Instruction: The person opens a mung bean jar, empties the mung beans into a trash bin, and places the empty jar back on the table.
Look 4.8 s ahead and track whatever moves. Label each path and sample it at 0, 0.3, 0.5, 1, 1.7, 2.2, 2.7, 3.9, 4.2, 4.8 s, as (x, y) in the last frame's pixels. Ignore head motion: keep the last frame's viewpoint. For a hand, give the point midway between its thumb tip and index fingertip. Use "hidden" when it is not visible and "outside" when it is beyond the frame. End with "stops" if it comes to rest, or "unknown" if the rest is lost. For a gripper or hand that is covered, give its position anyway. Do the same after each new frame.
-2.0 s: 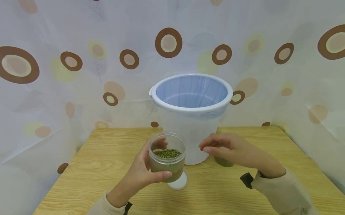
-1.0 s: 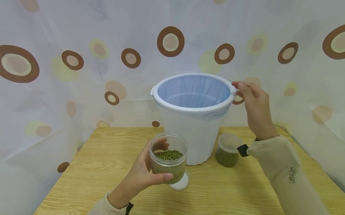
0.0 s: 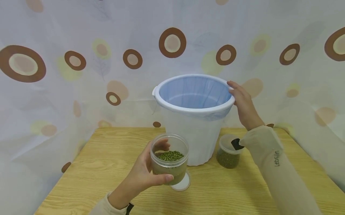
clear plastic jar: (169, 159) (170, 157) (168, 154) (158, 128) (150, 88) (159, 73) (169, 71) (175, 76) (176, 78) (177, 80)
left hand: (175, 154) (175, 153) (173, 150) (164, 126) (158, 88) (164, 77) (173, 74) (180, 78) (181, 79) (181, 81)

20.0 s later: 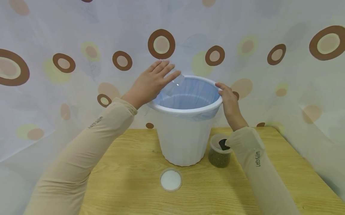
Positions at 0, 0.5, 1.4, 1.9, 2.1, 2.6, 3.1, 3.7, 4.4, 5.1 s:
clear plastic jar: (171, 82) (171, 82) (168, 80) (165, 75) (163, 74) (158, 71) (152, 70) (141, 74) (126, 89) (123, 114)
left hand: (175, 76) (171, 79) (171, 81) (167, 78) (166, 77) (161, 73) (157, 73) (147, 76) (133, 91) (130, 114)

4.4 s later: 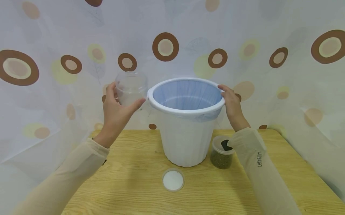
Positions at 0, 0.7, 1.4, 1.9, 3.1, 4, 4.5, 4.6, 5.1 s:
clear plastic jar: (132, 89) (128, 113) (143, 140) (147, 147) (149, 152) stops
left hand: (138, 92) (134, 114) (149, 138) (152, 145) (154, 149) (154, 149) (153, 148) (152, 148) (150, 146)

